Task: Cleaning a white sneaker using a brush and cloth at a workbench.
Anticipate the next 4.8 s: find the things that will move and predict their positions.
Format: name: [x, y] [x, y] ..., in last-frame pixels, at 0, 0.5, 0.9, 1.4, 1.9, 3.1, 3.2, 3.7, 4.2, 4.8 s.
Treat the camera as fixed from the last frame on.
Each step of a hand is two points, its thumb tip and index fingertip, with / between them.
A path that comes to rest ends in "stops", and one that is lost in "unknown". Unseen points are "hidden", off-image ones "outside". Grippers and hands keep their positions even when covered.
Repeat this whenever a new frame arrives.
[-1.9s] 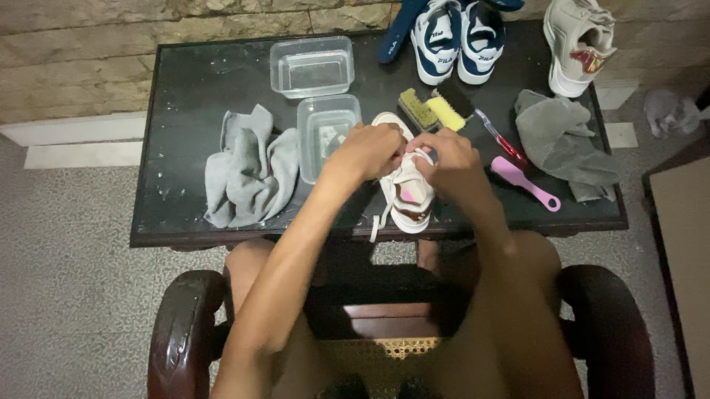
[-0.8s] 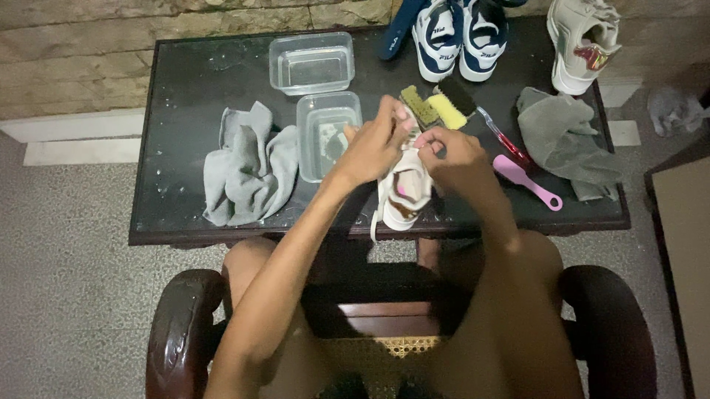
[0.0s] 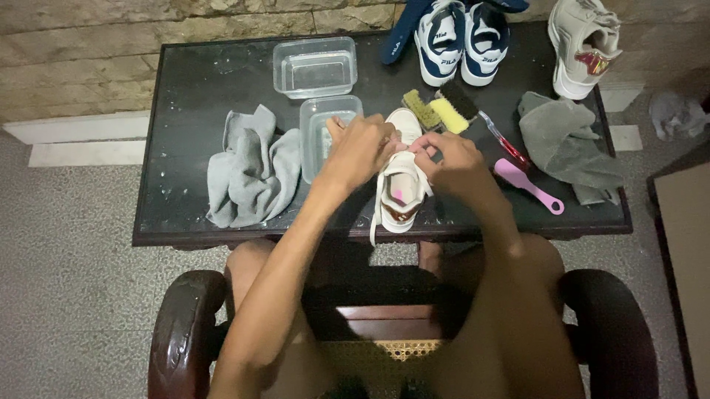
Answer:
white shoelace: [402, 156] [405, 149] [397, 156] [388, 144] [397, 120] [382, 129] [390, 137] [388, 151] stops
left hand: [397, 144]/[391, 146] [413, 135]/[401, 119] [388, 153]/[384, 152] [383, 116]/[389, 123] [401, 146]/[402, 139] [357, 106]/[368, 118] [394, 149]/[385, 125] [381, 161]/[394, 135] [385, 159]/[391, 142] [385, 166]/[390, 141]
right hand: [417, 151]/[417, 151] [415, 151]/[420, 153] [413, 157]/[412, 147] [398, 144]/[400, 141] [391, 130]/[394, 119] [408, 152]/[408, 147] [407, 152]/[405, 146] [402, 166]/[400, 149] [414, 147]/[422, 158] [408, 145]/[408, 139]

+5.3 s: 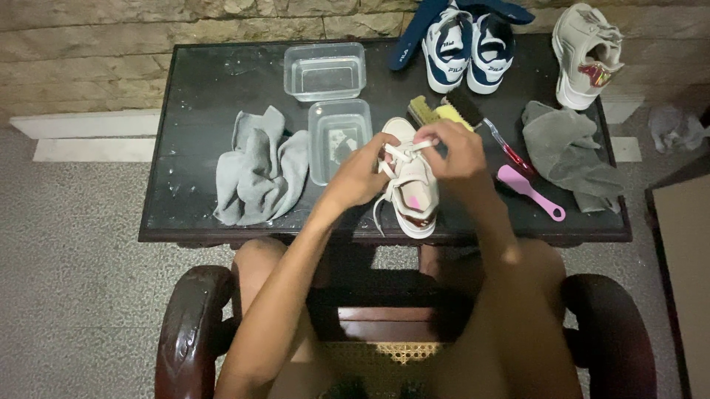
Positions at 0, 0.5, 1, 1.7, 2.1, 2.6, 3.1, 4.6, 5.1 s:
white shoelace: [404, 154] [410, 151] [423, 146] [425, 146] [425, 150] [438, 152] [426, 154] stops
left hand: [392, 169]/[397, 143] [387, 172]/[392, 155] [391, 173]/[392, 161] [391, 173]/[388, 160] [392, 171]/[389, 158] [429, 179]/[463, 179] [394, 147]/[396, 144] [412, 146]/[414, 138] [417, 147]/[417, 141]
right hand: [418, 141]/[417, 136] [454, 120]/[454, 105] [447, 133]/[451, 96] [459, 135]/[468, 123] [460, 151]/[472, 147] [465, 142]/[471, 124] [459, 131]/[477, 129] [437, 142]/[443, 151] [441, 138]/[450, 147]

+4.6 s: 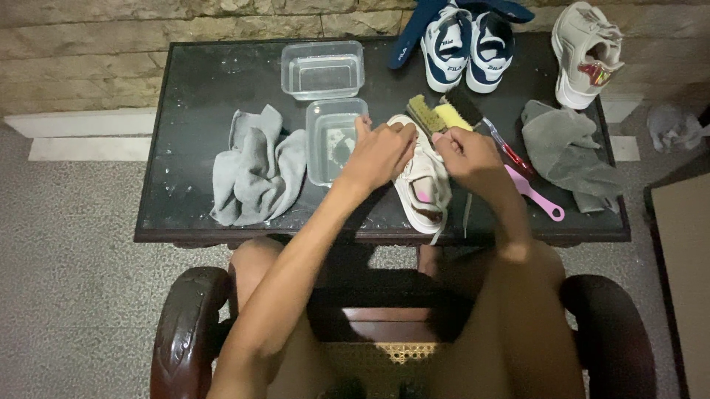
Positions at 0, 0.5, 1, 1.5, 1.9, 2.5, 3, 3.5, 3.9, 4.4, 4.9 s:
white shoelace: [423, 153] [425, 152] [424, 153] [425, 153] [422, 153] [421, 154] [417, 146] [419, 123] [407, 115] [402, 132] [427, 89]
left hand: [411, 145]/[413, 137] [417, 147]/[416, 141] [413, 146]/[413, 128] [414, 136]/[408, 133] [418, 142]/[413, 138] [416, 132]/[412, 129] [415, 162]/[410, 143] [418, 138]/[420, 141] [413, 102]/[418, 110] [427, 152]/[399, 126] [419, 175]/[414, 138]
right hand: [437, 141]/[443, 151] [440, 137]/[449, 146] [433, 166]/[425, 136] [424, 161]/[435, 150] [423, 168]/[434, 157] [435, 150]/[430, 152] [423, 124]/[426, 125] [428, 126]/[426, 108] [409, 158]/[417, 131] [429, 132]/[425, 133] [505, 83]/[489, 84]

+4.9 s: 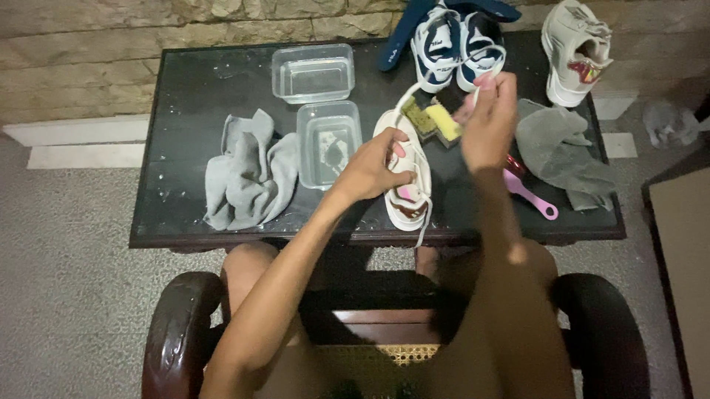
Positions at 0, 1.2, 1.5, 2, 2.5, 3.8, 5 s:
white shoelace: [416, 91] [399, 147] [398, 146] [397, 148] [389, 146] [383, 145] [380, 128]
left hand: [410, 177]/[405, 140] [384, 157]/[386, 143] [383, 150]/[388, 138] [377, 152]/[385, 139] [387, 149]/[378, 152] [374, 134]/[367, 140] [369, 92]/[359, 105]
right hand: [492, 84]/[477, 85] [411, 159]/[403, 162] [412, 158]/[402, 158] [413, 162]/[411, 160] [415, 161]/[412, 160] [413, 161]/[411, 160] [423, 155]/[420, 153]

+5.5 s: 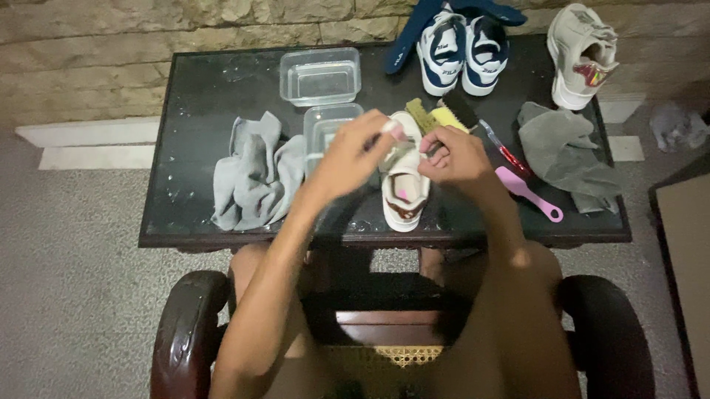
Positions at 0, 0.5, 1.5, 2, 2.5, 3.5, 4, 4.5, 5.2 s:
white sneaker with pink insole: [405, 172] [400, 170] [398, 174] [406, 138] [397, 124] [430, 131] [422, 132] stops
white shoelace: [402, 144] [435, 147] [399, 153] [423, 132] [422, 128] [430, 127] [424, 117] [430, 112] [429, 105]
left hand: [397, 135]/[399, 141] [348, 106]/[357, 84] [398, 140]/[390, 145] [389, 120]/[395, 120] [411, 131]/[369, 95] [414, 165]/[412, 155] [404, 167]/[412, 147] [404, 163]/[407, 152] [403, 163]/[403, 154]
right hand: [417, 165]/[423, 149] [490, 92]/[483, 88] [406, 155]/[410, 128] [433, 145]/[431, 119] [426, 136]/[433, 136] [442, 129]/[448, 127] [432, 111]/[435, 108] [438, 105]/[442, 104] [434, 97]/[454, 122]

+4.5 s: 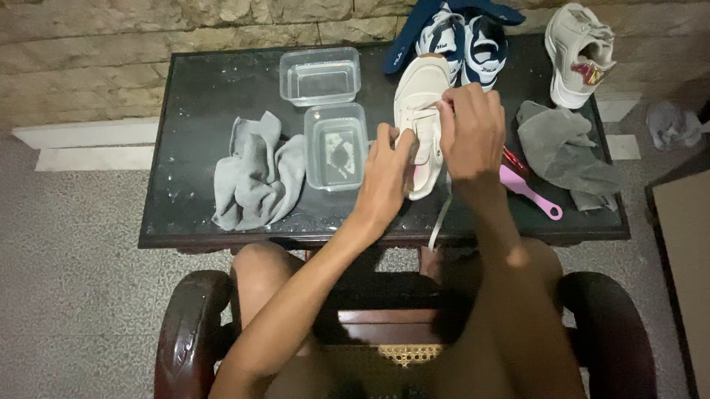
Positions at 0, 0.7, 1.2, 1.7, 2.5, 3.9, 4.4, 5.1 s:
white sneaker with pink insole: [423, 125] [420, 127] [424, 128] [417, 127] [420, 129] [406, 128] stops
white shoelace: [433, 110] [431, 103] [451, 100] [453, 107] [443, 123] [453, 124] [455, 110] [448, 138]
left hand: [407, 161]/[410, 149] [406, 161]/[406, 152] [409, 166]/[410, 155] [402, 162]/[403, 151] [400, 162]/[398, 155] [393, 164]/[388, 152] stops
right hand: [440, 102]/[444, 102] [436, 95]/[456, 120] [442, 112]/[461, 140] [470, 103]/[471, 122] [435, 125]/[448, 129] [435, 127]/[448, 126] [495, 103]/[498, 102] [441, 140]/[439, 132]

